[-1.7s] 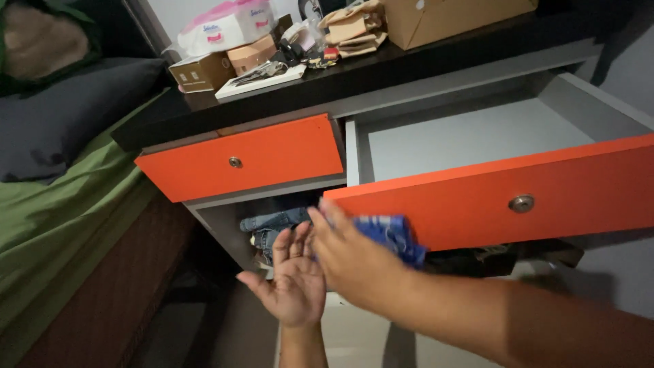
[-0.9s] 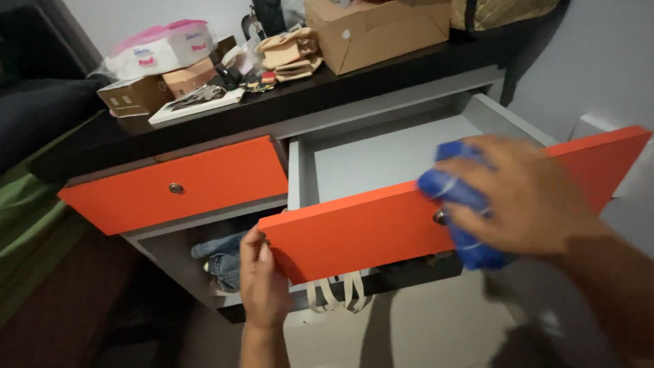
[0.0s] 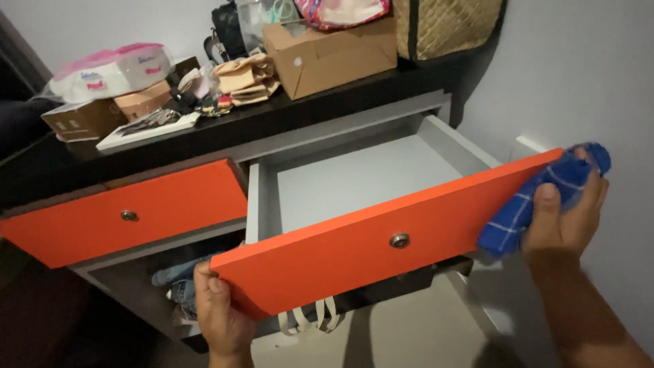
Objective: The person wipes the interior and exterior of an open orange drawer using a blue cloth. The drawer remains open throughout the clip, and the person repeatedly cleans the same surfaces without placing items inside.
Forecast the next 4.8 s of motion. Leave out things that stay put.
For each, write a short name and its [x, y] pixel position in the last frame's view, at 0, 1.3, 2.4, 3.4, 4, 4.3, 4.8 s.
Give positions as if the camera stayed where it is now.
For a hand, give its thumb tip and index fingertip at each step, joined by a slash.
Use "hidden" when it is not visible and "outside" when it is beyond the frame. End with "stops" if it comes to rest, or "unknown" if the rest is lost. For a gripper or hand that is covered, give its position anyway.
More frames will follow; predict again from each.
blue checked cloth: [542, 200] [513, 202] [433, 293] [233, 290] [224, 279] [284, 305] [327, 296]
left hand: [214, 281]/[228, 265] [232, 287]/[217, 272] [231, 319]/[198, 287] [266, 298]/[210, 291] [290, 294]/[241, 264] [300, 334]/[324, 298] [331, 336]/[372, 290]
right hand: [550, 186]/[580, 153] [497, 210]/[543, 165] [433, 307]/[454, 301] [459, 180]/[463, 180] [457, 183]/[461, 184] [467, 190]/[460, 185] [469, 195]/[461, 182]

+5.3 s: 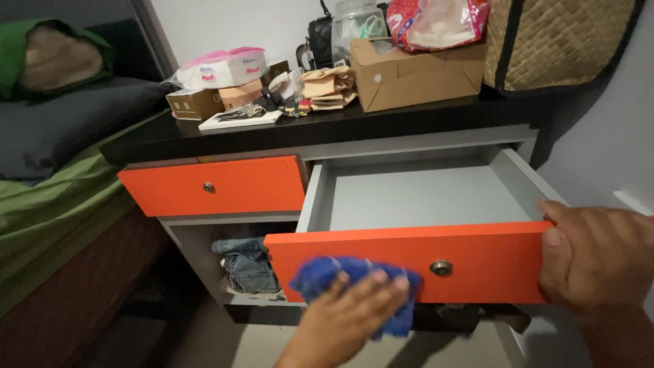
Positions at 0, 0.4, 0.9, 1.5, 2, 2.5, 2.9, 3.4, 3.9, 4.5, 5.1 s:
blue checked cloth: [358, 290] [320, 269] [477, 252] [402, 307] [305, 262] [379, 257] [565, 245] [536, 294] [342, 299] [284, 247] [493, 349]
left hand: [362, 322]/[399, 289] [349, 299]/[366, 264] [501, 285]/[553, 252] [395, 342]/[457, 319] [332, 304]/[349, 250] [406, 302]/[433, 228] [619, 272]/[650, 225] [554, 338]/[606, 317] [361, 321]/[389, 301] [328, 251]/[331, 216] outside/[487, 337]
right hand: [558, 231]/[548, 207] [590, 225]/[565, 219] [625, 248]/[575, 219] [608, 247]/[570, 213] [619, 258]/[587, 213] [608, 259]/[603, 213] [615, 246]/outside [627, 267]/[624, 195] [609, 236]/[601, 208] [624, 243]/[596, 206] [580, 264]/[586, 223]

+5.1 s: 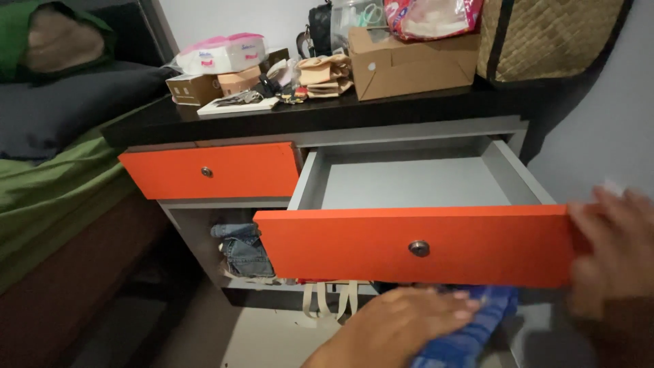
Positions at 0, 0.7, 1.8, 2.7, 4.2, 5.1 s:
blue checked cloth: [472, 325] [629, 235] [572, 235] [531, 237] [395, 255] [310, 240]
left hand: outside/[467, 313] [302, 239]/[293, 210] [307, 231]/[300, 214] [301, 241]/[300, 215] [243, 246]/[281, 213] [188, 245]/[263, 208]
right hand: [564, 250]/[572, 211] [589, 277]/[653, 270] [521, 261]/[555, 229] [484, 269]/[517, 232] [363, 288]/[361, 250] [278, 276]/[259, 241]

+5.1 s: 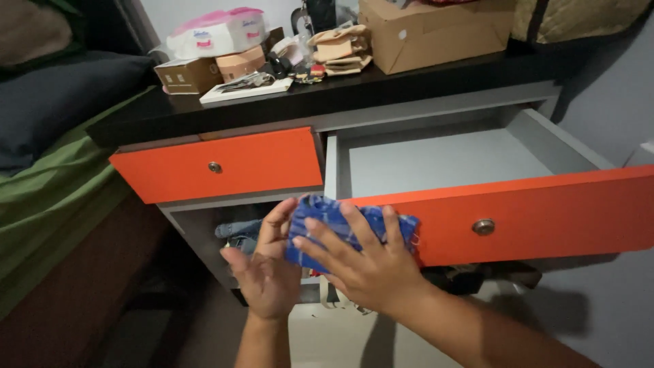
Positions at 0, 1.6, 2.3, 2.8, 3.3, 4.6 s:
blue checked cloth: [349, 233] hidden hidden outside [336, 215] [565, 205]
left hand: [224, 252]/[297, 203] [341, 240]/[325, 202] [326, 221]/[328, 203] [318, 228]/[325, 206] [253, 246]/[267, 202] [319, 247]/[301, 205]

